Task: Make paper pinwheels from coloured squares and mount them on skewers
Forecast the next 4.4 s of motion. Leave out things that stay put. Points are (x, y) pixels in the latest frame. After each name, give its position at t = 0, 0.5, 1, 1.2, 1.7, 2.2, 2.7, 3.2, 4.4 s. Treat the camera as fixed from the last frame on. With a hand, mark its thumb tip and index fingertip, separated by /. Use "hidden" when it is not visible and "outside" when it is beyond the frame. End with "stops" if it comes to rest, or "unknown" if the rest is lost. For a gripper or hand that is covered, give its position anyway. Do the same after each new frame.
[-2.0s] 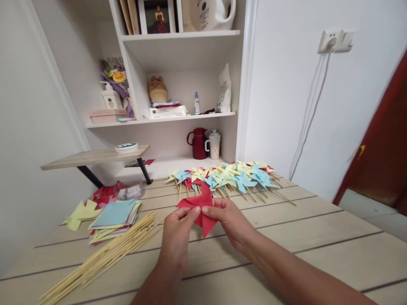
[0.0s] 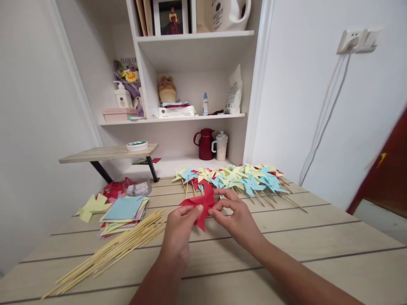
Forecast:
red paper pinwheel: (203, 205) (203, 205) (204, 207) (203, 206) (202, 206) (205, 206) (207, 205) (210, 206) (215, 217)
left hand: (205, 207)/(203, 208) (207, 207)/(205, 207) (206, 206)/(205, 206) (205, 207)/(205, 207) (205, 205)/(205, 207) (208, 207)/(207, 208) (207, 208)/(207, 207) (210, 209)/(209, 210) (210, 217)/(214, 220)
right hand: (211, 209)/(214, 218) (210, 209)/(215, 218) (215, 201)/(213, 193) (213, 202)/(213, 187) (208, 213)/(214, 217) (210, 209)/(215, 216) (211, 207)/(212, 187) (211, 207)/(209, 205) (218, 215)/(210, 213)

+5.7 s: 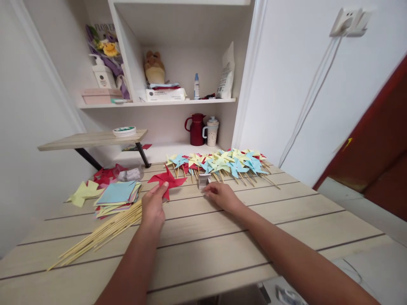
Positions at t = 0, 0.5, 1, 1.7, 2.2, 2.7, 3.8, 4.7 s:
red paper pinwheel: (168, 181) (174, 184) (179, 187) (180, 187) (183, 189) (181, 187) (181, 188) (190, 189)
left hand: (169, 183)/(166, 183) (175, 186)/(171, 186) (180, 189)/(176, 188) (180, 189)/(176, 187) (184, 190)/(180, 188) (182, 190)/(180, 189) (182, 190)/(178, 189) (190, 192)/(189, 191)
right hand: (208, 193)/(205, 193) (205, 193)/(203, 195) (206, 212)/(206, 212) (203, 202)/(209, 204) (204, 200)/(210, 203) (208, 205)/(207, 203) (209, 206)/(208, 206) (202, 192)/(203, 194)

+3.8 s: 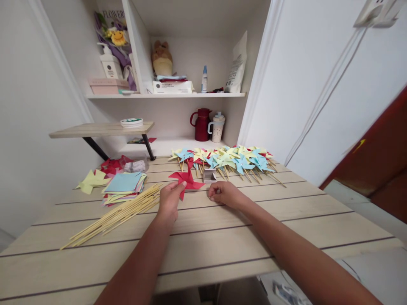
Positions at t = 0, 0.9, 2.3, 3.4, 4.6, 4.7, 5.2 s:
red paper pinwheel: (186, 180) (195, 182) (198, 181) (201, 182) (204, 184) stops
left hand: (187, 183)/(183, 181) (196, 184)/(194, 184) (197, 185)/(197, 187) (201, 185)/(201, 189) (202, 188)/(203, 191) stops
right hand: (213, 200)/(212, 200) (208, 185)/(208, 187) (205, 186)/(206, 189) (206, 187)/(208, 190) (209, 188)/(211, 193) (209, 188)/(211, 193) (209, 186)/(211, 180)

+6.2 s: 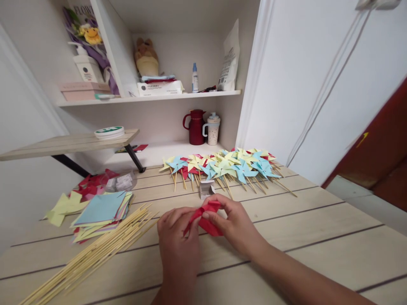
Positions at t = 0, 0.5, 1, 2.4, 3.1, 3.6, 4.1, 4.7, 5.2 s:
red paper pinwheel: (205, 217) (203, 216) (202, 213) (210, 229) (222, 197) (214, 204) stops
wooden skewer: hidden hidden hidden hidden hidden hidden (132, 242) (140, 241) (136, 257)
left hand: (196, 216)/(201, 215) (196, 215)/(197, 216) (197, 213)/(199, 218) (194, 225)/(206, 223) (165, 225)/(164, 211) (90, 292)/(104, 268) (107, 288)/(121, 266) (127, 279)/(137, 260) (127, 287)/(138, 269)
right hand: (205, 213)/(204, 211) (204, 212)/(204, 212) (203, 209)/(201, 203) (215, 216)/(211, 220) (221, 198)/(221, 196) (214, 204)/(213, 202) (218, 200)/(216, 199) stops

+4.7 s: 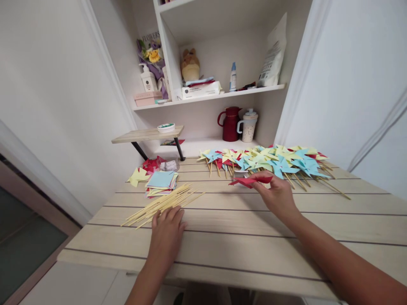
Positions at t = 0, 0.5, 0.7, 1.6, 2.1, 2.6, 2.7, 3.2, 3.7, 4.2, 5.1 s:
red paper pinwheel: (250, 181) (249, 181) (249, 182) (248, 182) (248, 175) (254, 170) (253, 170) (259, 168) (252, 171) (251, 173) (248, 193)
wooden skewer: (188, 202) (186, 211) (187, 213) (192, 196) (212, 195) (233, 194) (239, 200) (236, 196) (233, 193) (234, 193) (226, 185)
left hand: (181, 222)/(186, 214) (182, 225)/(187, 219) (182, 224)/(188, 220) (194, 207)/(197, 209) (198, 201)/(200, 203) (227, 196)/(229, 200) (232, 199)/(234, 203) (233, 204)/(235, 206) (229, 196)/(231, 199) (232, 195)/(237, 199) (235, 186)/(236, 187)
right hand: (251, 180)/(249, 181) (251, 181)/(249, 181) (251, 181)/(249, 181) (250, 181)/(247, 182) (249, 176)/(251, 176) (255, 169)/(254, 171) (255, 169)/(254, 171) (260, 165)/(259, 169) (254, 169)/(253, 173) (253, 170)/(250, 173) (253, 187)/(249, 188)

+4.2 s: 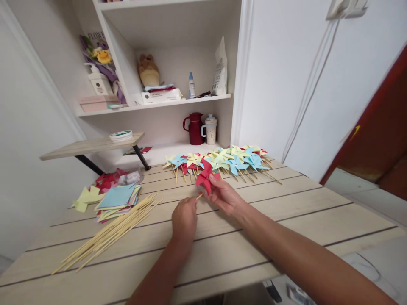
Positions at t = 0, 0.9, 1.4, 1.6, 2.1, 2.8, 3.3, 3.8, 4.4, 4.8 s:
red paper pinwheel: (207, 177) (201, 199) (202, 195) (205, 192) (205, 194) (200, 203) (200, 203) (199, 205) (204, 207) (198, 219)
wooden skewer: (196, 199) (184, 194) (177, 192) (170, 196) (173, 198) (184, 196) (192, 193) (191, 193) (176, 187) (182, 192)
left hand: (195, 202)/(200, 204) (191, 194)/(194, 193) (183, 190)/(187, 189) (174, 188)/(177, 187) (181, 193)/(179, 183) (185, 191)/(192, 201) (192, 199)/(196, 208) (188, 200)/(194, 195) (178, 190)/(182, 190) (182, 192)/(191, 196)
right hand: (208, 174)/(207, 177) (206, 193)/(201, 195) (209, 188)/(203, 191) (209, 185)/(205, 187) (208, 186)/(205, 188) (205, 196)/(201, 198) (207, 199)/(200, 197) (207, 202)/(200, 201) (212, 199)/(205, 206) (208, 207)/(201, 213)

